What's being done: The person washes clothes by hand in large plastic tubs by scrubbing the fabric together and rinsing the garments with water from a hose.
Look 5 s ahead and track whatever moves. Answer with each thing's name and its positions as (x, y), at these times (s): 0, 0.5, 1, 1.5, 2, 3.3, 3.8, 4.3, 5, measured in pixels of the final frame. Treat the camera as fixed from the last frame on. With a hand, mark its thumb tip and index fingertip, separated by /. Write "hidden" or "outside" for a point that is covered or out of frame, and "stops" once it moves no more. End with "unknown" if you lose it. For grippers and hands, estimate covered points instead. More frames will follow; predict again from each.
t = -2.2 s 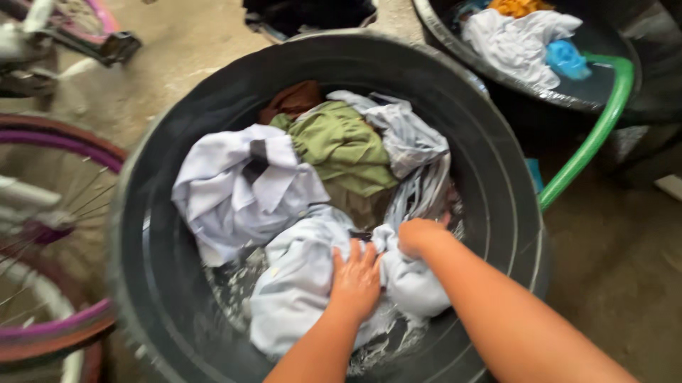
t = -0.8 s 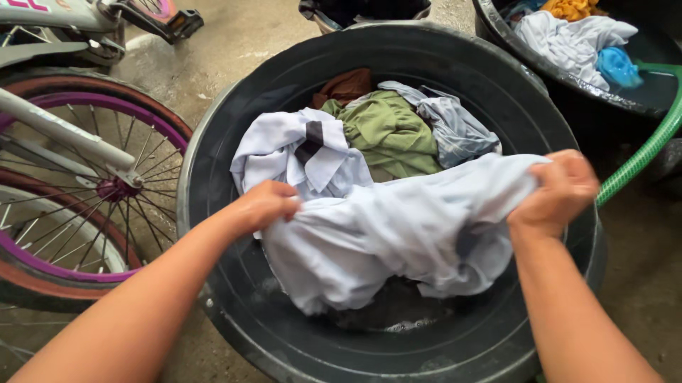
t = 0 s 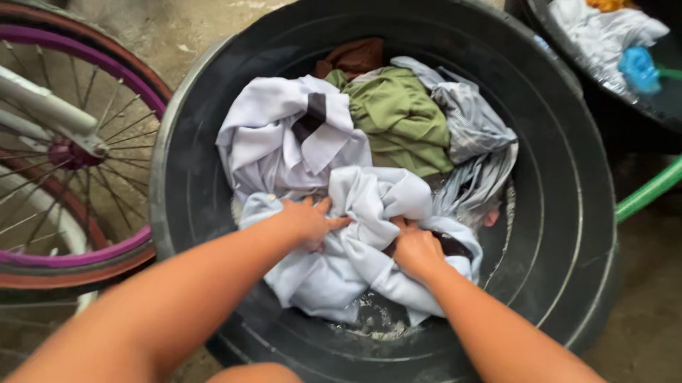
light blue shirt with dark collar band: (360, 243) (362, 232) (360, 240) (352, 257) (349, 245) (337, 238) stops
left hand: (318, 253)/(348, 222) (340, 269)/(367, 243) (339, 231)/(339, 173) (342, 282)/(352, 229) (305, 192)/(296, 168) (327, 208)/(332, 206) (304, 220)/(320, 215) (324, 227)/(317, 211) (319, 202)/(315, 221)
right hand: (388, 245)/(393, 212) (385, 237)/(391, 209) (425, 176)/(430, 149) (361, 240)/(371, 197) (419, 196)/(417, 196) (395, 197)/(390, 203) (410, 198)/(412, 191) (383, 221)/(388, 204) (384, 193)/(391, 210)

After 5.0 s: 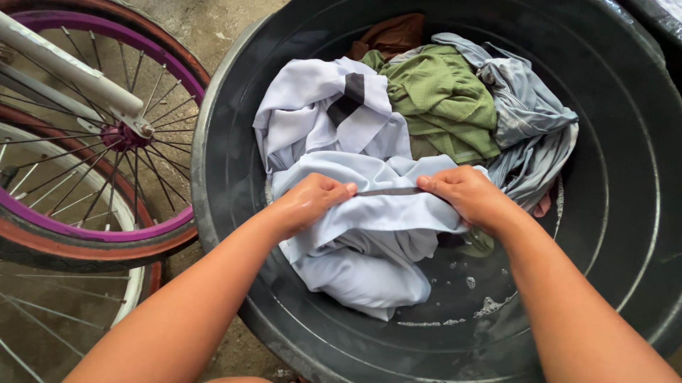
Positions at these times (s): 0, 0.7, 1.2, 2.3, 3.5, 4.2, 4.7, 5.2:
light blue shirt with dark collar band: (371, 229) (369, 229) (368, 242) (402, 241) (388, 238) (561, 100) (406, 235) (402, 230)
left hand: (354, 187)/(348, 207) (362, 243)/(368, 183) (352, 268)/(382, 216) (379, 262)/(395, 207) (350, 151)/(361, 143) outside (399, 280)/(399, 205) (400, 252)/(390, 198)
right hand: (420, 183)/(426, 201) (417, 210)/(427, 161) (389, 243)/(401, 200) (423, 234)/(433, 196) (489, 219)/(489, 202) outside (409, 263)/(434, 205) (411, 244)/(423, 196)

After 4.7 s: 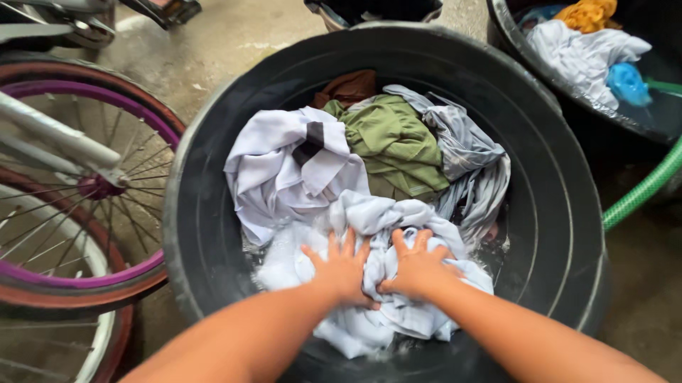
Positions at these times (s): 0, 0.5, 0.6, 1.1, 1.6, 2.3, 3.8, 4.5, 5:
light blue shirt with dark collar band: (375, 266) (372, 260) (373, 260) (417, 212) (395, 253) (361, 275) (457, 167) (399, 168) (436, 204)
left hand: (373, 311)/(365, 238) (373, 281)/(358, 231) (385, 280)/(356, 226) (411, 279)/(359, 221) (358, 225)/(364, 169) (404, 310)/(395, 239) (406, 165)/(427, 152) (366, 147)/(365, 110) (404, 177)/(414, 166)
right hand: (380, 293)/(397, 234) (381, 273)/(387, 226) (393, 267)/(392, 223) (532, 140)/(544, 125) (461, 244)/(458, 196) (431, 267)/(427, 241) (549, 184)/(536, 138) (500, 199)/(452, 172) (515, 192)/(477, 173)

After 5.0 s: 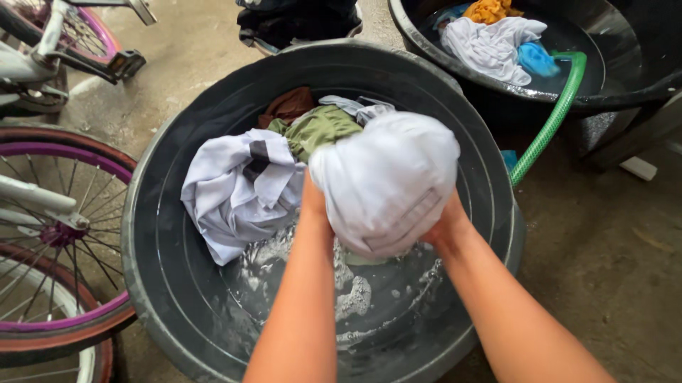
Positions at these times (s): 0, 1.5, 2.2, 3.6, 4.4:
light blue shirt with dark collar band: (386, 183) (481, 47) stops
lavender shirt with dark collar band: (243, 189) (243, 189) (255, 177) (304, 250) (316, 216)
left hand: (341, 159)/(350, 149) (461, 25)/(460, 22) (278, 220)/(287, 186) (298, 247)/(290, 211) (301, 250)/(286, 184)
right hand: (429, 153)/(400, 145) (469, 80)/(467, 60) (354, 250)/(351, 231) (352, 273)/(344, 242) (367, 124)/(341, 123)

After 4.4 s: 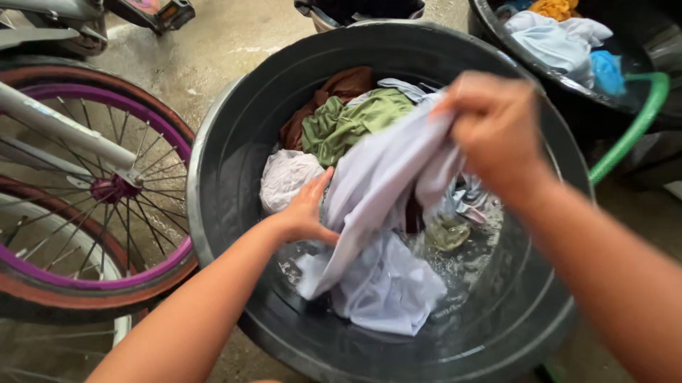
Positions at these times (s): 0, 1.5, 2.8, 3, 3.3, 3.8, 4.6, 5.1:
lavender shirt with dark collar band: (382, 213) (343, 230) (359, 167) (415, 161) (404, 140) (345, 144) (405, 228) (546, 69)
left hand: (341, 243)/(331, 171) (339, 260)/(347, 211) (323, 114)/(338, 108) (389, 140)/(396, 131) (335, 143)/(349, 137) (319, 113)/(330, 102) (394, 199)/(406, 201) (433, 36)/(439, 6)
right hand: (467, 123)/(439, 118) (379, 251)/(372, 217) (409, 238)/(423, 185) (374, 216)/(393, 167) (429, 137)/(428, 97) (440, 192)/(392, 173) (433, 207)/(413, 189) (672, 54)/(627, 36)

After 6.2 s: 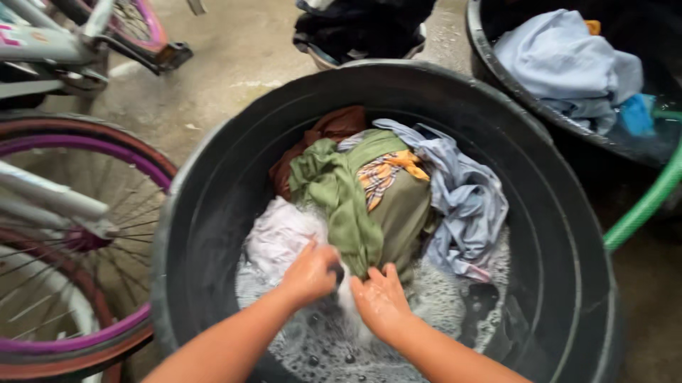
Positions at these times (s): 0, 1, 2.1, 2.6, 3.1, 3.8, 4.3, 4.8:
dark olive garment: (403, 221) (357, 280) (359, 302) (372, 213) (378, 261) (360, 279) (356, 229) (347, 217)
light green garment: (341, 197) (295, 257) (278, 286) stops
left hand: (331, 264)/(334, 254) (335, 300)/(338, 267) (338, 286)/(330, 253) (397, 283)/(354, 209) (348, 250)/(352, 222) (332, 274)/(344, 231) (341, 210)/(355, 143) (299, 175)/(336, 167)
right hand: (367, 293)/(365, 286) (379, 315)/(369, 290) (396, 266)/(397, 263) (491, 68)/(478, 66) (442, 236)/(445, 219) (384, 303)/(386, 242) (408, 215)/(402, 194) (400, 233)/(395, 195)

